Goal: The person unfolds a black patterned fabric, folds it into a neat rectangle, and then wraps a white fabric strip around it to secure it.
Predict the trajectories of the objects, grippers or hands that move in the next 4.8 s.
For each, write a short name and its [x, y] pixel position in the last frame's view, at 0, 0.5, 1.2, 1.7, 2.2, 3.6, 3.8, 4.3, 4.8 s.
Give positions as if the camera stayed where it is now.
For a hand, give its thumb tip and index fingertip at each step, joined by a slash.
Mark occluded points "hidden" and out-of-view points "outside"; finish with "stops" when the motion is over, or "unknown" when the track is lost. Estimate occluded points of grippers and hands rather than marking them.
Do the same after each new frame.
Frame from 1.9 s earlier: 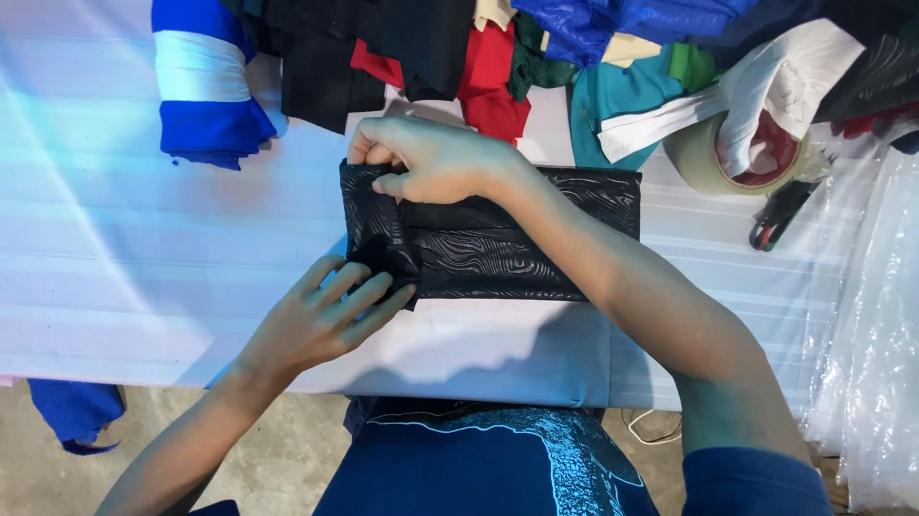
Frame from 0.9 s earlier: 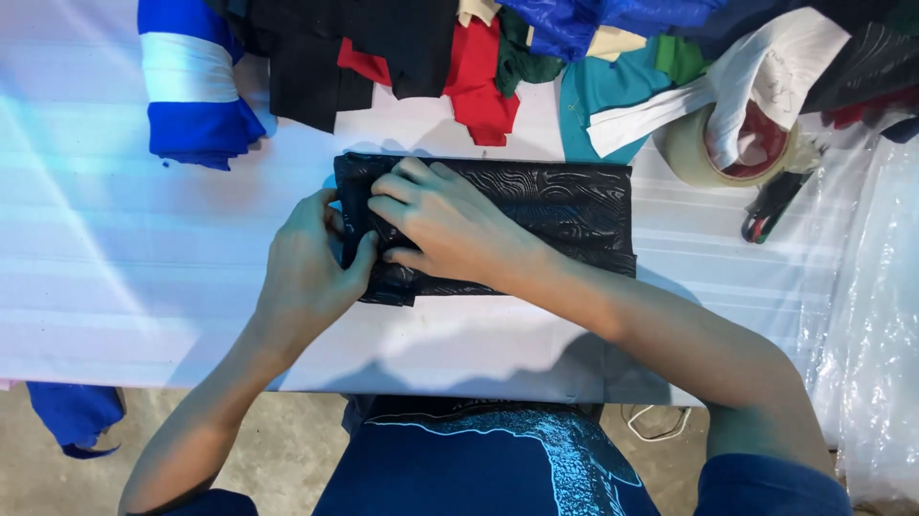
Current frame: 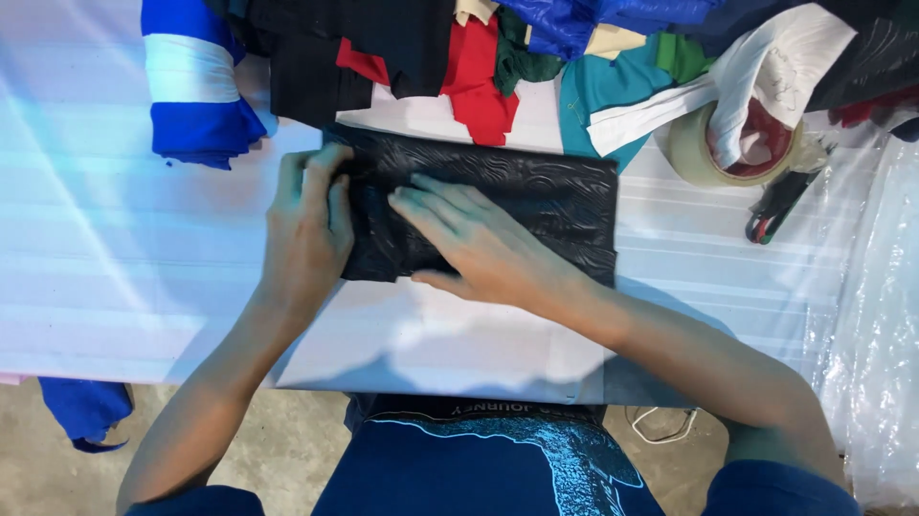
black patterned fabric: [478, 212] [469, 199] [485, 203] [481, 199] [481, 203] [507, 241] [508, 240] [510, 241] [503, 246]
left hand: [336, 178]/[344, 146] [367, 187]/[361, 138] [448, 236]/[462, 163] [384, 203]/[439, 173] [409, 236]/[434, 178] [483, 325]/[488, 275] [514, 369]/[518, 268] [446, 352]/[468, 307] [447, 345]/[457, 322]
right hand: [414, 271]/[388, 198] [434, 295]/[425, 250] [442, 294]/[465, 282] [462, 271]/[459, 246] [534, 260]/[515, 245] [526, 325]/[545, 278] [485, 349]/[520, 265] [525, 396]/[565, 287] [527, 367]/[537, 316]

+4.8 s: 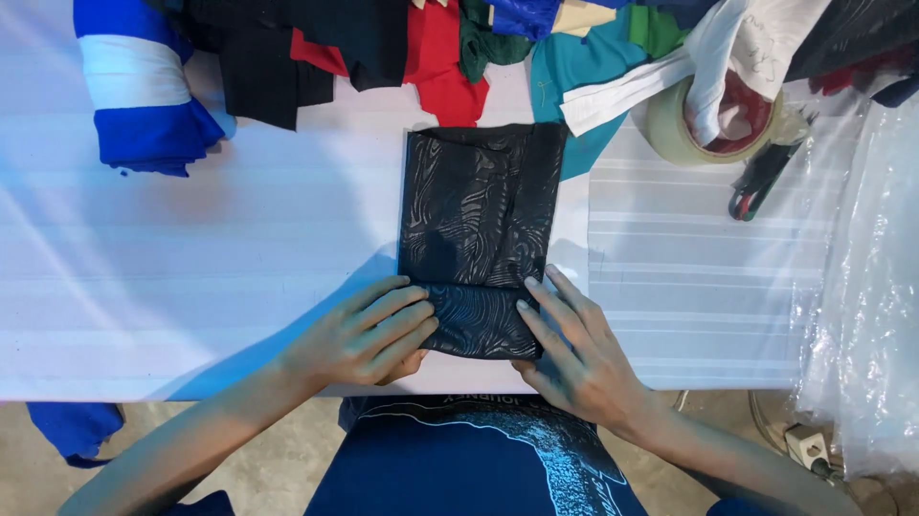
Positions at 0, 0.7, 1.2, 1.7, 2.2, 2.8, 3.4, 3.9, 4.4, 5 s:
black patterned fabric: [478, 241] [482, 228] [480, 215] [481, 219] [478, 228] [465, 236] [467, 247] [462, 218] [460, 219] [456, 244]
left hand: [427, 347]/[436, 323] [417, 297]/[406, 243] [435, 280]/[433, 232] [479, 293]/[490, 234] [481, 307]/[489, 298] [482, 330]/[489, 322] [488, 340]/[493, 328] [463, 254]/[471, 244] [442, 288]/[450, 238] [414, 256]/[417, 220]
right hand: [511, 363]/[516, 312] [535, 294]/[532, 276] [539, 251]/[555, 226] [521, 246]/[549, 209] [520, 217]/[531, 212] [513, 196]/[499, 185] [463, 164]/[472, 152] [543, 269]/[541, 237] [487, 300]/[474, 250] [508, 245]/[491, 220]

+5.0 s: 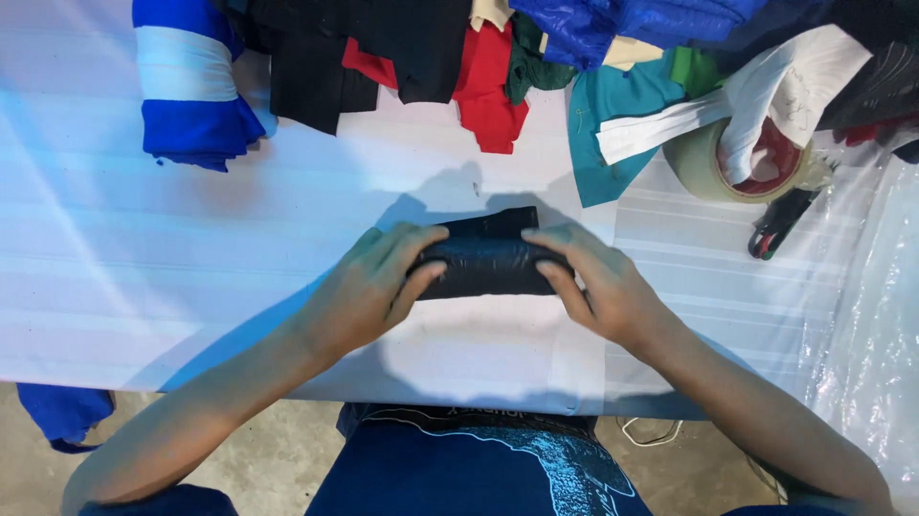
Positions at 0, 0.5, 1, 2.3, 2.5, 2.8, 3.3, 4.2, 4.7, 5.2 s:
white fabric strip: [764, 90] [764, 90] [764, 90] [520, 161] [505, 155] [507, 141] [505, 165] [482, 145] [415, 118] [444, 108]
left hand: [447, 268]/[452, 233] [497, 293]/[489, 213] [477, 286]/[476, 213] [435, 189]/[451, 191] [399, 163]/[411, 166] [387, 155]/[402, 147] [384, 159]/[370, 110] [368, 152]/[307, 117] [211, 70]/[186, 75] [249, 72]/[214, 70]
right hand: [539, 266]/[524, 239] [463, 311]/[469, 230] [486, 278]/[484, 212] [483, 222]/[492, 194] [524, 166]/[527, 137] [564, 142]/[571, 130] [540, 176]/[567, 189] [563, 185]/[614, 115] [576, 156]/[593, 145] [640, 127]/[647, 172]

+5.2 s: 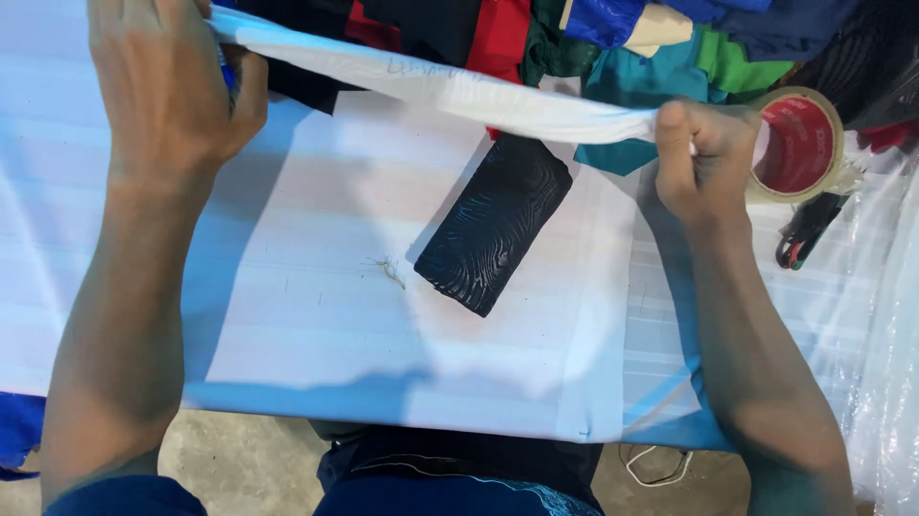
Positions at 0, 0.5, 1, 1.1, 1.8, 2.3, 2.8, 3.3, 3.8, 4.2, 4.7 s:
white fabric strip: [452, 89] [508, 143] [499, 224] [498, 225] [492, 212] [494, 223] [486, 225] [494, 226] [495, 209] [500, 211] [502, 220]
left hand: [239, 36]/[198, 23] [327, 95]/[271, 96] [368, 134]/[328, 107] [363, 142]/[332, 106] [444, 189]/[446, 181] [442, 180]/[457, 182] [429, 196]/[460, 160] [439, 200]/[463, 169] [437, 214]/[456, 148] [442, 215]/[458, 177] [435, 211]/[433, 205]
right hand: [668, 110]/[673, 165] [745, 137]/[723, 194] [683, 294]/[731, 316] [674, 296]/[718, 315] [537, 235]/[559, 232] [535, 242]/[557, 251] [540, 238]/[550, 226] [547, 225]/[548, 229] [551, 239]/[565, 194] [551, 246]/[561, 201] [570, 223]/[576, 202]

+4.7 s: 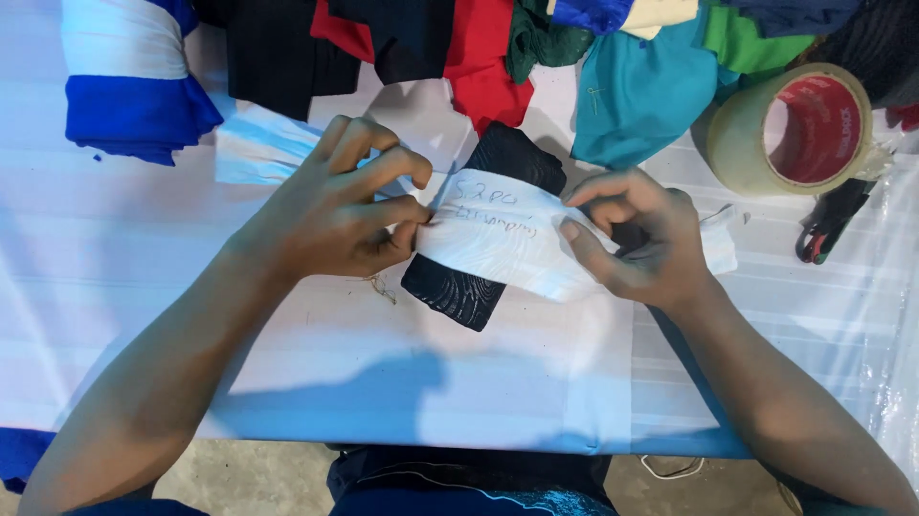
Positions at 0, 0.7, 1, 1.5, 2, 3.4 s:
black patterned fabric: [482, 226] [488, 229] [487, 225] [493, 230] [516, 254] [543, 185]
white fabric strip: [492, 226] [502, 234] [500, 234] [502, 235] [558, 246] [546, 226]
left hand: [421, 220]/[417, 214] [535, 243]/[458, 209] [502, 306]/[467, 163] [474, 283]/[486, 172] [510, 299]/[517, 224] [434, 457]/[491, 387]
right hand: [566, 227]/[572, 204] [531, 274]/[566, 253] [519, 265]/[566, 233] [498, 262]/[492, 201] [541, 263]/[542, 234] [544, 228]/[586, 156]

